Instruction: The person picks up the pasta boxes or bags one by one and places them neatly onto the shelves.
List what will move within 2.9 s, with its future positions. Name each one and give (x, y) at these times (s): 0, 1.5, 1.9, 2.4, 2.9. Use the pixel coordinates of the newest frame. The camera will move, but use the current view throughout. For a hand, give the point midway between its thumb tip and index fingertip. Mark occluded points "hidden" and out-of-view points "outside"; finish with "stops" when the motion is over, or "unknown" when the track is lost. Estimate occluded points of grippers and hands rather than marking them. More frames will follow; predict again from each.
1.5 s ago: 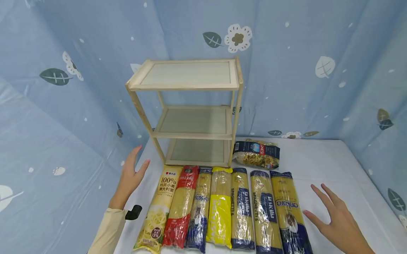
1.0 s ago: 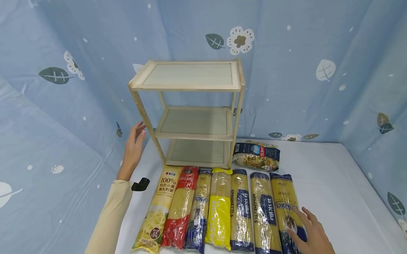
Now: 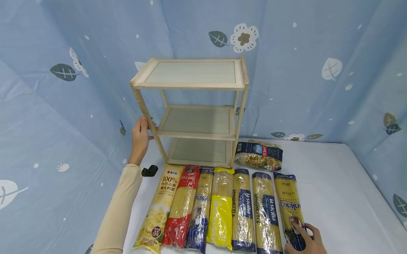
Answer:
blue and yellow Ankara spaghetti bag: hidden (302, 162) (298, 140) (301, 112) (293, 81)

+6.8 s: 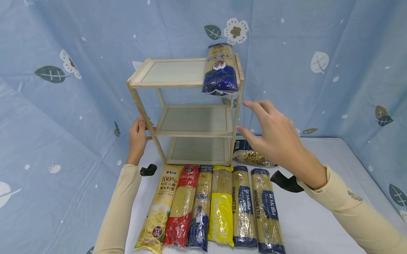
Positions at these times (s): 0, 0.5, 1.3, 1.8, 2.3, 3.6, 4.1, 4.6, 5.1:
La Sicilia spaghetti bag: (266, 210) (266, 210) (266, 210) (266, 210) (265, 208) (267, 204) (275, 200) (280, 186) (284, 166)
right hand: (238, 114) (249, 143) (261, 177) (261, 198) (261, 215) (270, 223) (283, 217) (288, 199) (294, 177)

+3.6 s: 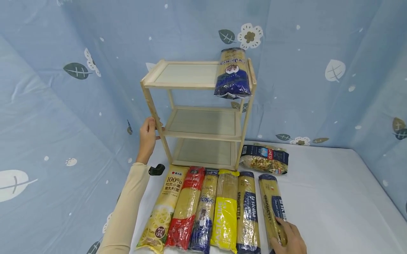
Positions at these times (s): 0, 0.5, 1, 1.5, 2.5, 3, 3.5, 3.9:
La Sicilia spaghetti bag: (274, 212) (283, 208) (289, 194) (294, 173) (301, 124) (295, 103) (280, 76) (255, 64)
right hand: (276, 232) (289, 226) (297, 208) (304, 186) (316, 135) (310, 110) (293, 80) (268, 65)

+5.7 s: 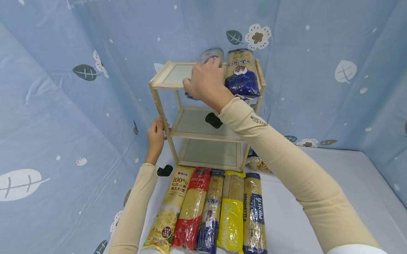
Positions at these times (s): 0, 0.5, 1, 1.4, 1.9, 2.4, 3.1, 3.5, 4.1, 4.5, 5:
right hand: (192, 76) (195, 74) (214, 82) (229, 101) (247, 131) (255, 156) (259, 184) (261, 197) (256, 210) (251, 214) (248, 214)

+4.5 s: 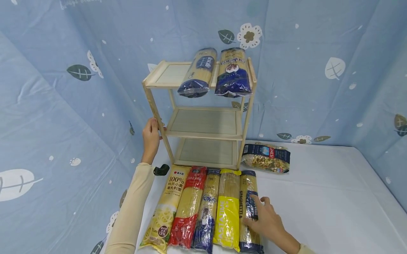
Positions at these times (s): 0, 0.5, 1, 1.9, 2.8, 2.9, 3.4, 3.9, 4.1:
La Sicilia spaghetti bag: (250, 211) (251, 210) (251, 209) (260, 196) (277, 162) (279, 155) (287, 120) (276, 85) (260, 72)
right hand: (245, 210) (242, 210) (245, 211) (259, 196) (277, 160) (278, 153) (289, 121) (278, 87) (267, 75)

